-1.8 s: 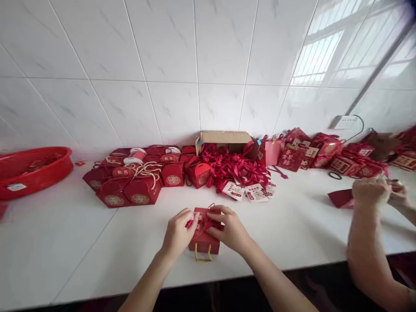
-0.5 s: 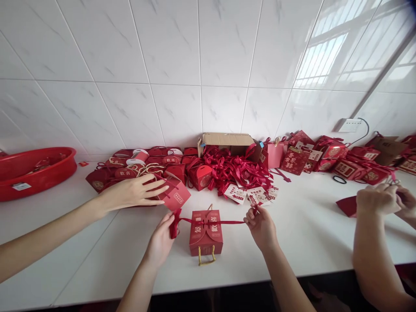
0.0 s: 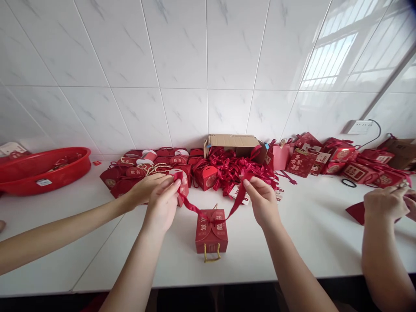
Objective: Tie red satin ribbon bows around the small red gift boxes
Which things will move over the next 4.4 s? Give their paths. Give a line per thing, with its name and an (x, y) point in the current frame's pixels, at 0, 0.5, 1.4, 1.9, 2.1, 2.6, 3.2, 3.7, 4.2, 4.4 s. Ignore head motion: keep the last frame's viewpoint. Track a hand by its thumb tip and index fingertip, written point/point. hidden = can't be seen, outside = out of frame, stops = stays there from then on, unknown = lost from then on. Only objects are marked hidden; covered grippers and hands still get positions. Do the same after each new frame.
small red gift box with gold rope handles: (211, 231) (212, 237) (217, 233) stops
red satin ribbon: (212, 218) (213, 215) (220, 224) (226, 222) (225, 220) (226, 221) (228, 230) (225, 213) (219, 215) (216, 218)
left hand: (183, 181)/(184, 179) (209, 169)/(210, 163) (216, 223)/(219, 218) (217, 224)/(223, 220) (218, 225)/(223, 222) (217, 226)/(222, 223) (216, 226)/(218, 222) (216, 212)/(218, 210) (209, 212)/(210, 209) (206, 219)/(202, 223)
right hand: (246, 182)/(245, 185) (227, 173)/(228, 179) (228, 223)/(231, 221) (232, 219)/(238, 229) (234, 215)/(242, 223) (236, 218)/(242, 222) (241, 227)/(248, 240) (237, 214)/(234, 220) (221, 217)/(221, 225) (222, 219)/(217, 223)

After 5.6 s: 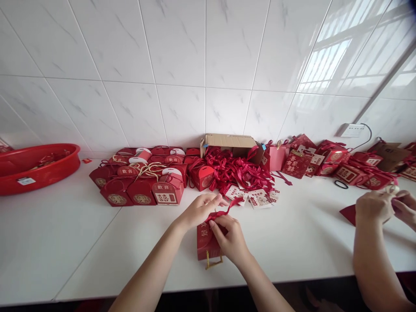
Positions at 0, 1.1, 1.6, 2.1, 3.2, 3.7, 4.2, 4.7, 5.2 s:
small red gift box with gold rope handles: (210, 240) (210, 240) (210, 241) (211, 241) (208, 251) stops
red satin ribbon: (216, 216) (209, 224) (211, 221) (212, 218) (214, 241) (211, 246) (211, 247) (212, 247) (214, 241)
left hand: (221, 197)/(228, 208) (207, 226)/(206, 228) (207, 224)/(208, 222) (205, 221)/(201, 211) (203, 232)/(210, 237) (203, 229)/(209, 234) (203, 239)/(206, 237) (206, 226)/(206, 236) (211, 232)/(204, 239)
right hand: (211, 222)/(211, 233) (212, 227)/(208, 220) (215, 225)/(211, 226) (213, 222)/(210, 231) (222, 233)/(214, 221) (220, 237)/(203, 240) (223, 238)/(206, 245) (222, 242)/(206, 246) (221, 231)/(215, 226)

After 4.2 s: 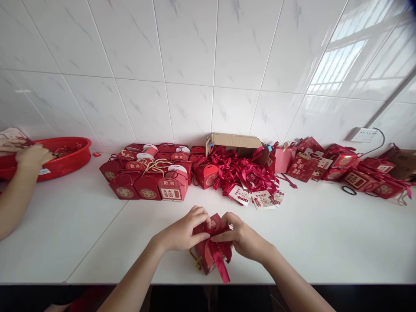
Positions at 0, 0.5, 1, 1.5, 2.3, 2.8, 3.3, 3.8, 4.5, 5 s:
small red gift box with gold rope handles: (212, 245) (212, 246) (214, 246) (215, 246) (215, 247) (215, 248) (217, 249) (211, 251) (224, 253) (312, 222)
red satin ribbon: (215, 243) (216, 243) (218, 238) (218, 237) (218, 238) (218, 239) (220, 242) (211, 244) (224, 248) (321, 217)
left hand: (207, 235)/(210, 233) (211, 222)/(210, 232) (216, 228)/(208, 235) (218, 227)/(216, 230) (218, 238)/(216, 229) (217, 233)/(209, 236) (217, 243)/(210, 241) (209, 224)/(209, 219) (211, 236)/(214, 232) (201, 235)/(203, 227)
right hand: (227, 235)/(210, 241) (226, 239)/(210, 241) (225, 229)/(219, 223) (226, 225)/(221, 225) (229, 223)/(227, 221) (231, 222)/(233, 228) (245, 216)/(246, 224) (240, 253)/(234, 216) (234, 284)/(235, 223) (303, 234)/(357, 231)

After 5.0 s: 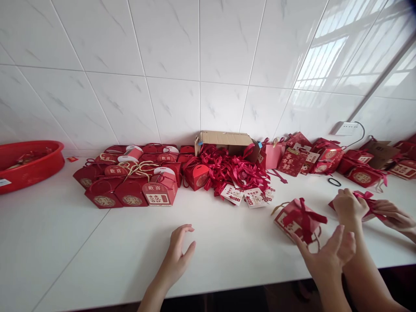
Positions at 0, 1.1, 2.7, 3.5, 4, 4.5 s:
small red gift box with round gold emblem: (198, 175) (191, 175) stops
bunch of red satin ribbons: hidden hidden (247, 163) (210, 178) (158, 161) (152, 165)
left hand: (191, 243)/(193, 233) (186, 176)/(190, 169) (191, 193)/(192, 183) (212, 179)/(215, 178) (154, 145)/(162, 142) (142, 149)/(157, 144)
right hand: (294, 232)/(345, 226) (231, 243)/(227, 227) (257, 154)/(258, 152) (212, 176)/(209, 172) unknown

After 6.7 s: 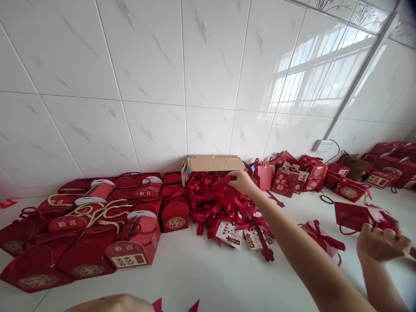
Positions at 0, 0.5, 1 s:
right hand: (226, 182)/(223, 183) (221, 150)/(215, 151) (189, 208)/(181, 198)

